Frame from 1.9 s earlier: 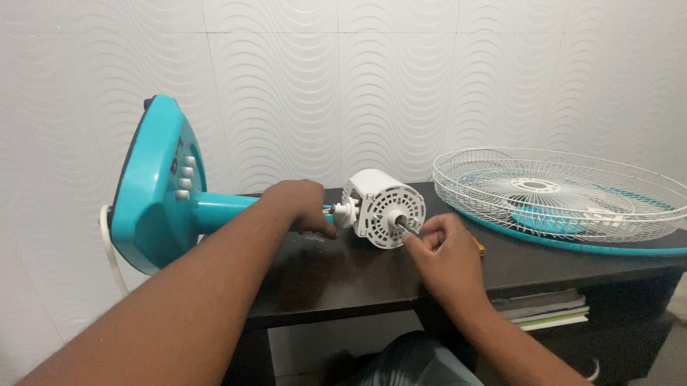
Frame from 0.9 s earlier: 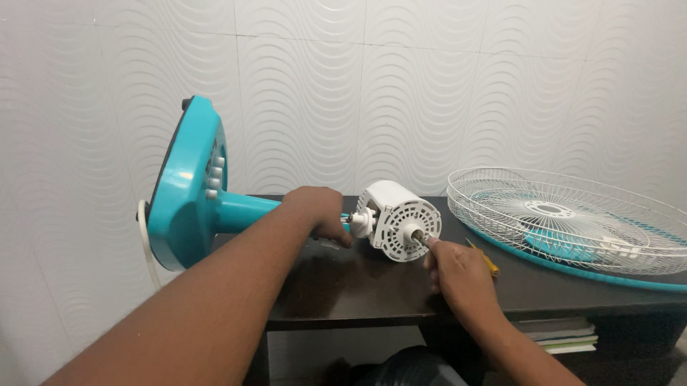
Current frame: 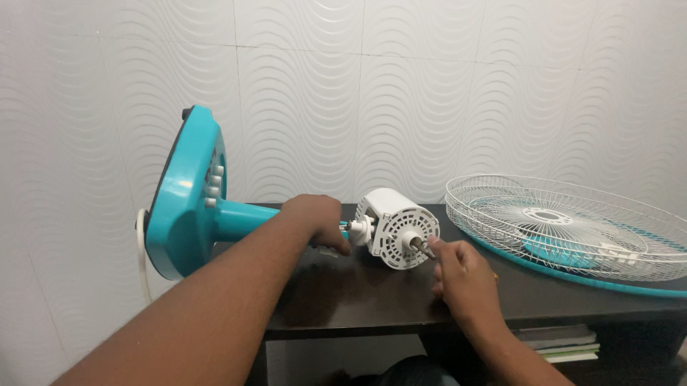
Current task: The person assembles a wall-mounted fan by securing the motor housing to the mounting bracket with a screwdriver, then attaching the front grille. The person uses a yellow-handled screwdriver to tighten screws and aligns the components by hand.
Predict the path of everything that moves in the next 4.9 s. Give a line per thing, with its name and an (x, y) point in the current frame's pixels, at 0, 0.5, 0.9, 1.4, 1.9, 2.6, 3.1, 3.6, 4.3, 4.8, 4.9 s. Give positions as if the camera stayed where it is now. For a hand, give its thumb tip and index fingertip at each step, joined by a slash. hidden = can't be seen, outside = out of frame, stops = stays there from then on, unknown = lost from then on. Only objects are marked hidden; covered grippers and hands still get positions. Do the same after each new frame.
teal fan body with white motor: (249, 218) (250, 217) (251, 217) (251, 219) (251, 218) (253, 217) (255, 217) (300, 239) (299, 240) (263, 220) (262, 216)
left hand: (342, 256)/(326, 235) (343, 255)/(327, 237) (343, 255)/(327, 235) (344, 255)/(329, 235) (344, 256)/(330, 232) (344, 256)/(331, 232) (348, 258)/(334, 241) (360, 258)/(338, 252) (372, 262)/(350, 253) (399, 239)/(373, 215) (403, 237)/(381, 210)
right hand: (435, 244)/(436, 265) (422, 251)/(439, 268) (430, 250)/(433, 281) (430, 249)/(434, 273) (433, 245)/(431, 277) (435, 246)/(432, 279) (437, 238)/(431, 277) (438, 241)/(452, 242) (404, 251)/(459, 231) (403, 246)/(458, 228) (402, 246)/(457, 229)

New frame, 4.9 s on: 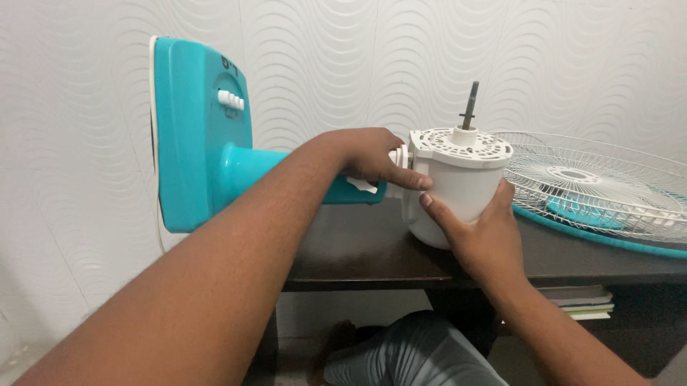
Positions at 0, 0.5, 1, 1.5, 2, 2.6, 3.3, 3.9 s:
teal fan body with white motor: (268, 165) (269, 165) (273, 165) (273, 165) (273, 164) (317, 189) stops
white wire fan grille: (574, 175) (574, 175) (574, 175) (582, 179) (576, 174) (570, 33) (497, 84) (503, 83)
left hand: (428, 192)/(401, 164) (428, 190)/(399, 168) (431, 193)/(398, 167) (431, 193)/(400, 167) (431, 191)/(401, 167) (402, 193)/(410, 154) (400, 188)/(363, 180) (404, 188)/(353, 174)
right hand: (426, 202)/(488, 186) (589, 160)/(588, 165) (593, 199)/(605, 202) (603, 172)/(610, 173) (601, 169)/(614, 164) (659, 78)/(641, 87) (600, 98)/(612, 97) (611, 84)/(632, 95)

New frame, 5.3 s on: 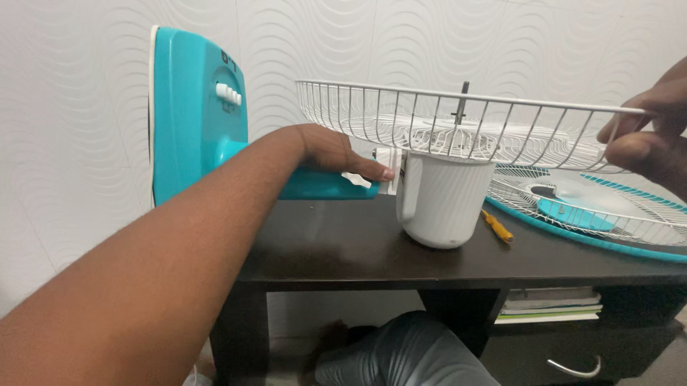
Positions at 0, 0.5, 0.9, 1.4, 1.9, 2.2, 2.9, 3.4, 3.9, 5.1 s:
left hand: (388, 183)/(344, 173) (297, 139)/(278, 145) (297, 139)/(280, 145) (297, 140)/(280, 146) (297, 140)/(282, 146) (299, 140)/(283, 145) (299, 140)/(282, 146) (298, 141)/(281, 147) (300, 139)/(281, 147) (303, 142)/(289, 146)
right hand: (617, 160)/(615, 164) (600, 155)/(615, 157) (590, 185)/(607, 176) (570, 184)/(573, 177) (614, 154)/(611, 145) (608, 140)/(605, 147) (608, 188)/(598, 191) (604, 181)/(605, 186) (622, 165)/(592, 164) (572, 194)/(576, 193)

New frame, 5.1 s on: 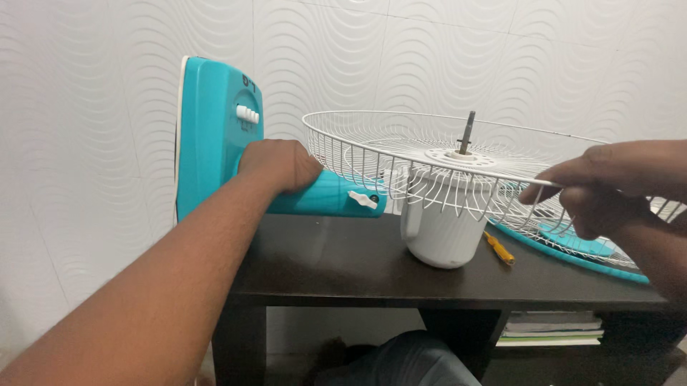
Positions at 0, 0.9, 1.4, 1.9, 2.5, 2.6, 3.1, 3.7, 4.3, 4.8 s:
white wire fan grille: (460, 158) (463, 158) (471, 142) (456, 153) (457, 158) (457, 158) (457, 139) (463, 155) (458, 158) (454, 159)
left hand: (310, 161)/(296, 165) (310, 157)/(297, 164) (308, 160)/(298, 165) (320, 159)/(301, 161) (315, 159)/(298, 162) (317, 159)/(297, 162) (312, 159)/(299, 164) (316, 161)/(298, 160) (315, 155)/(295, 159) (303, 107)/(304, 149)
right hand: (570, 214)/(574, 213) (508, 242)/(514, 202) (531, 249)/(535, 208) (530, 259)/(529, 233) (524, 244)/(536, 224) (522, 247)/(531, 225) (509, 237)/(520, 215) (502, 260)/(498, 231) (452, 242)/(463, 214) (426, 221)/(450, 218)

